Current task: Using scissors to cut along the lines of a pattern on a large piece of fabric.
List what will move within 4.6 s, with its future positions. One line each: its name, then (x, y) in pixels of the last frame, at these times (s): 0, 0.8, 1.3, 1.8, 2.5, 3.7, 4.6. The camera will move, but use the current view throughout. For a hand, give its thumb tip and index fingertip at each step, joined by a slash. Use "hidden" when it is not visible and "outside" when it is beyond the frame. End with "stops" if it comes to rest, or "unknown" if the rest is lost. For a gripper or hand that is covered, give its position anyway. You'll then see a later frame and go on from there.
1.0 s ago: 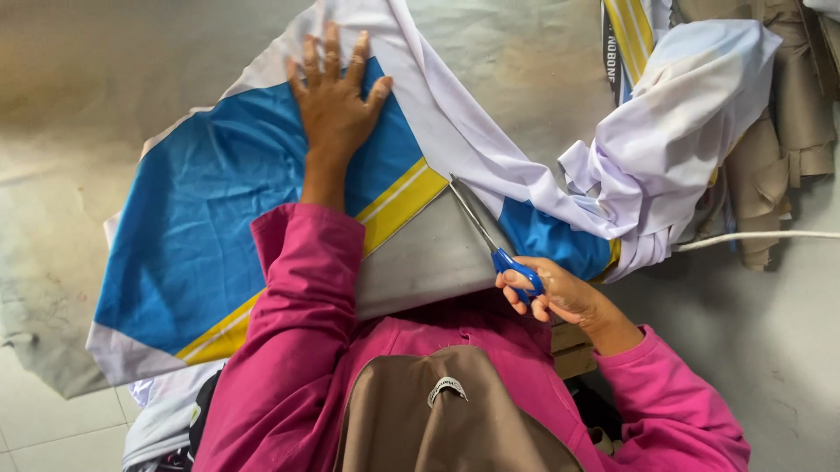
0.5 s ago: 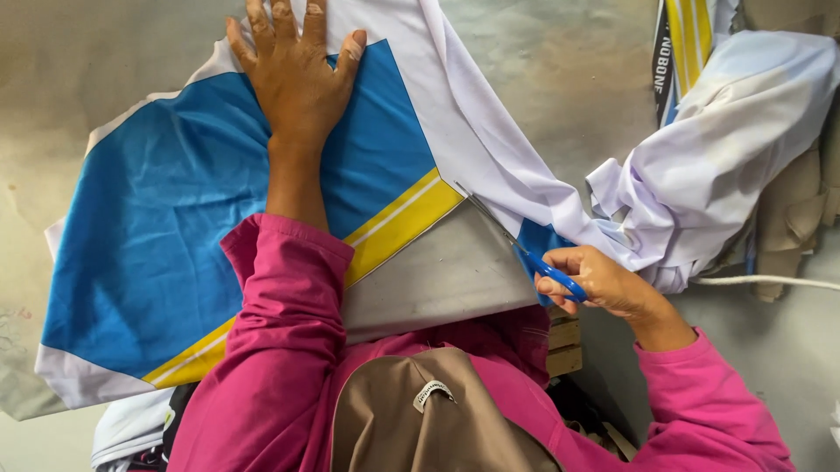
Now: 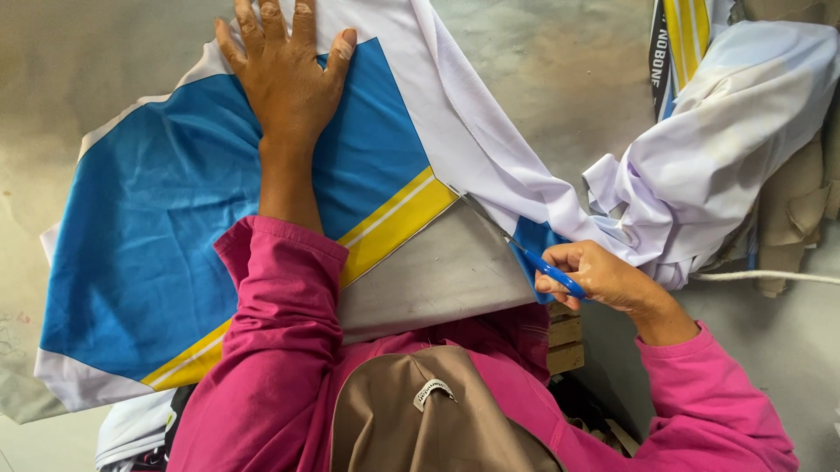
blue-handled scissors: (516, 245) (512, 244) (509, 243) (493, 255) (465, 250) (450, 227) (439, 204)
right hand: (533, 284)/(555, 290) (527, 277)/(544, 281) (523, 277)/(548, 283) (504, 287)/(504, 294) (470, 278)/(468, 290) (449, 259)/(453, 272) (440, 235)/(443, 250)

